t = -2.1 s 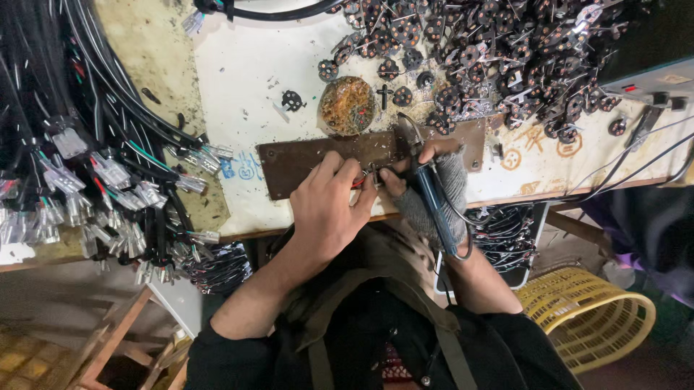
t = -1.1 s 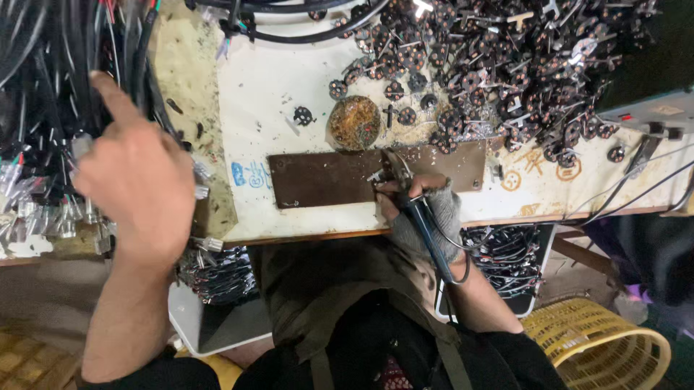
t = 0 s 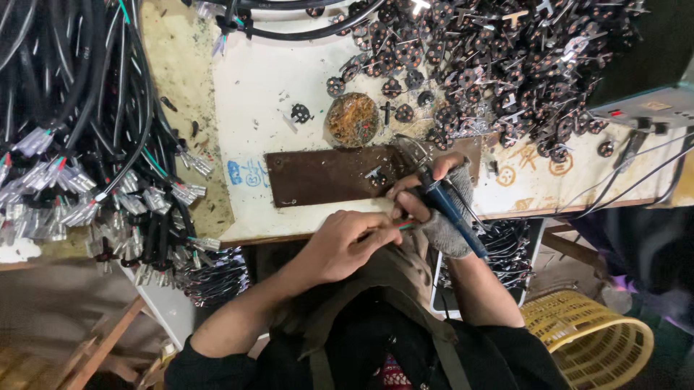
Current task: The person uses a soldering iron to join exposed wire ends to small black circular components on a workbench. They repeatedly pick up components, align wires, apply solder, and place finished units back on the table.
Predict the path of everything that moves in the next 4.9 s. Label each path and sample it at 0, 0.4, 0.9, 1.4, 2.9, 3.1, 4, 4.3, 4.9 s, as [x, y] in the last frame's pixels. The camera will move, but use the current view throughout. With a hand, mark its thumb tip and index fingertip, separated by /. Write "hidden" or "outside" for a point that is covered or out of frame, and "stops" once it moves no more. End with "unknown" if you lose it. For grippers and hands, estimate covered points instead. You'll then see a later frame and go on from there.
blue-handled soldering iron: [442, 202] [442, 209] [439, 208] [437, 213] [436, 250] [431, 250] [430, 247] [428, 245] [428, 253]
black cable with colored wire ends: [388, 227] [369, 207] [380, 211] [366, 212] [360, 200] stops
left hand: [385, 237]/[384, 242] [374, 206]/[376, 197] [384, 209]/[383, 201] [375, 209]/[373, 202] [377, 198]/[368, 194] stops
right hand: [403, 195]/[419, 185] [392, 201]/[429, 182] [398, 206]/[434, 180] [391, 200]/[425, 187] [418, 219]/[422, 214] [413, 220]/[420, 226] [411, 224]/[418, 224] [407, 226]/[417, 219] [421, 215]/[424, 225]

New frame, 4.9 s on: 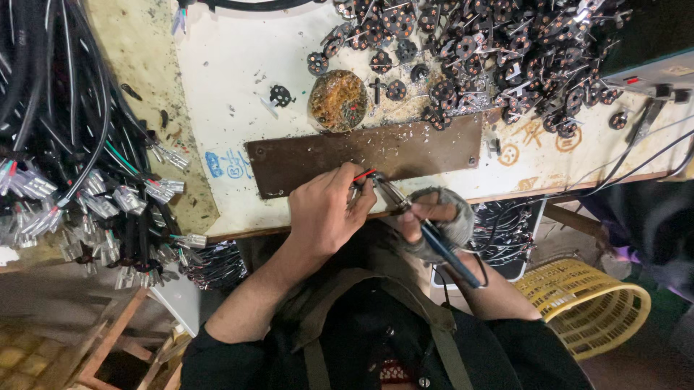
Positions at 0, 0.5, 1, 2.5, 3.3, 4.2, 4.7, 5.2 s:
blue-handled soldering iron: [428, 232] [423, 233] [449, 216] [435, 190] [427, 192] [405, 203] [412, 200] [412, 230]
black cable with colored wire ends: [356, 181] [356, 179] [358, 175] [358, 186] [312, 151] [343, 203] [347, 177] [349, 180]
small black circular component: [374, 179] [374, 179] [378, 178] hidden [358, 145] [386, 171] [383, 167] [373, 162]
left hand: [371, 184]/[361, 177] [371, 184]/[361, 179] [375, 180]/[367, 172] [374, 180]/[372, 173] [338, 129]/[324, 145] [371, 203]/[367, 202] [364, 174]/[351, 175] [366, 172]/[352, 183]
right hand: [422, 192]/[425, 201] [405, 205]/[410, 206] [423, 200]/[448, 186] [385, 169]/[426, 159] [382, 175]/[423, 164] [378, 207]/[398, 183] [383, 195]/[415, 165] [391, 207]/[405, 203]

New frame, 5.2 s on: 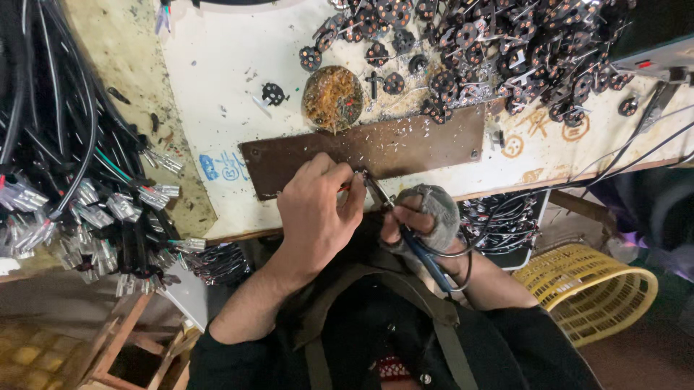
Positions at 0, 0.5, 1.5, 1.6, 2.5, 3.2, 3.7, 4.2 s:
blue-handled soldering iron: [410, 236] [424, 231] [421, 240] [423, 239] [425, 232] [424, 227] [453, 158] [436, 201]
black cable with colored wire ends: [345, 187] [347, 191] [349, 191] [348, 192] [349, 187] [354, 180] stops
right hand: [388, 213]/[401, 210] [403, 190]/[411, 202] [404, 213]/[410, 206] [406, 208]/[414, 197] [409, 207]/[415, 200] [403, 207]/[421, 200] [432, 112]/[456, 111] [428, 182]/[420, 151]

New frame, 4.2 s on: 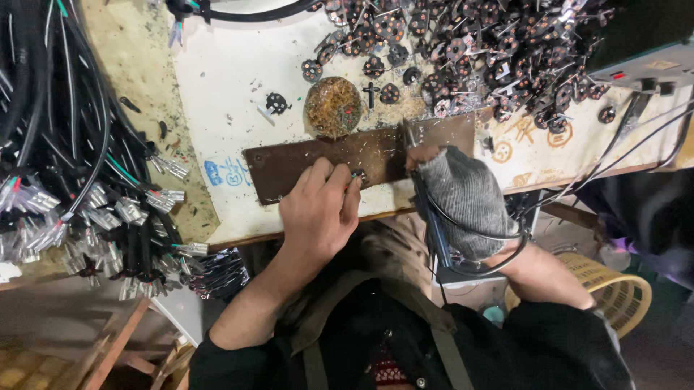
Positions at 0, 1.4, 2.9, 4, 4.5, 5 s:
blue-handled soldering iron: [426, 200] [413, 197] [440, 185] [427, 190] [409, 196] [436, 220]
black cable with colored wire ends: [348, 182] [349, 178] [372, 200] [345, 194] [295, 163] [340, 184]
left hand: [358, 179]/[346, 184] [355, 184]/[344, 188] [375, 223]/[366, 214] [365, 187]/[357, 182] [320, 143]/[308, 152] [361, 177]/[351, 179]
right hand: [418, 182]/[408, 151] [375, 181]/[404, 165] [408, 165]/[398, 168] [379, 179]/[419, 165] [376, 176]/[399, 159] [412, 198]/[428, 185]

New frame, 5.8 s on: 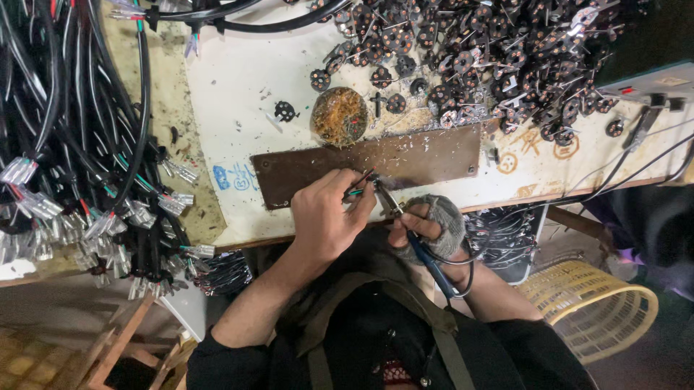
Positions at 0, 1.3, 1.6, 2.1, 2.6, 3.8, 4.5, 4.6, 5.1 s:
blue-handled soldering iron: [419, 247] [422, 248] [437, 238] [434, 233] [408, 216] [414, 214] [433, 184] [434, 184] [436, 197]
black cable with colored wire ends: [351, 192] [350, 190] [352, 191] [351, 189] [354, 187] [350, 188] [357, 197] [360, 194] [319, 162]
small black circular component: [374, 182] [374, 182] [374, 182] [373, 182] [375, 182] [375, 181] [384, 196] [383, 194] [344, 162]
left hand: [371, 188]/[360, 187] [371, 186]/[360, 185] [371, 187]/[358, 186] [373, 185]/[359, 186] [374, 183]/[361, 185] [369, 190]/[364, 179] [374, 190]/[373, 185] [374, 191]/[373, 185] [340, 144]/[328, 157]
right hand: [400, 230]/[407, 223] [400, 222]/[405, 220] [409, 208]/[416, 211] [415, 203]/[420, 208] [400, 218]/[385, 208] [422, 173]/[406, 183] [386, 172]/[419, 156] [384, 174]/[417, 159] [386, 175]/[426, 164]

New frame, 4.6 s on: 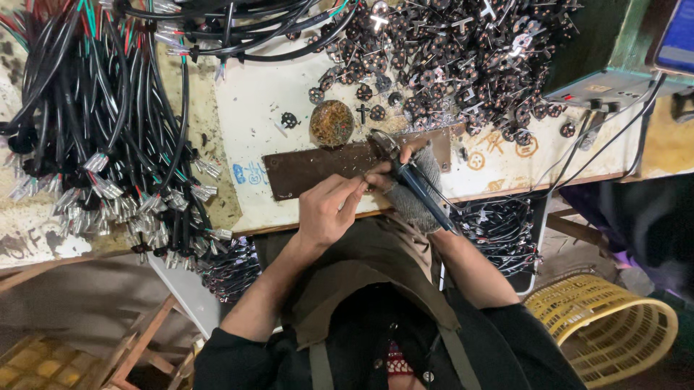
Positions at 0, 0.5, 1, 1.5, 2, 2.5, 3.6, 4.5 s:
blue-handled soldering iron: [414, 184] [416, 194] [393, 203] [398, 201] [392, 201] [400, 204] [411, 220] [407, 199]
black cable with colored wire ends: [351, 192] [316, 162] [349, 187] [341, 186] [339, 185] [342, 184] stops
small black circular component: [370, 188] [337, 162] [349, 169] [361, 176] stops
left hand: [362, 186]/[361, 181] [333, 146]/[324, 158] [359, 181]/[356, 181] [357, 188]/[351, 188] [353, 179]/[349, 173] [359, 179]/[350, 173] stops
right hand: [372, 177]/[399, 163] [374, 177]/[406, 165] [369, 194]/[388, 177] [381, 185]/[388, 174] [361, 188]/[386, 178] [370, 200]/[376, 187] [386, 199]/[399, 194] [397, 177]/[400, 172]

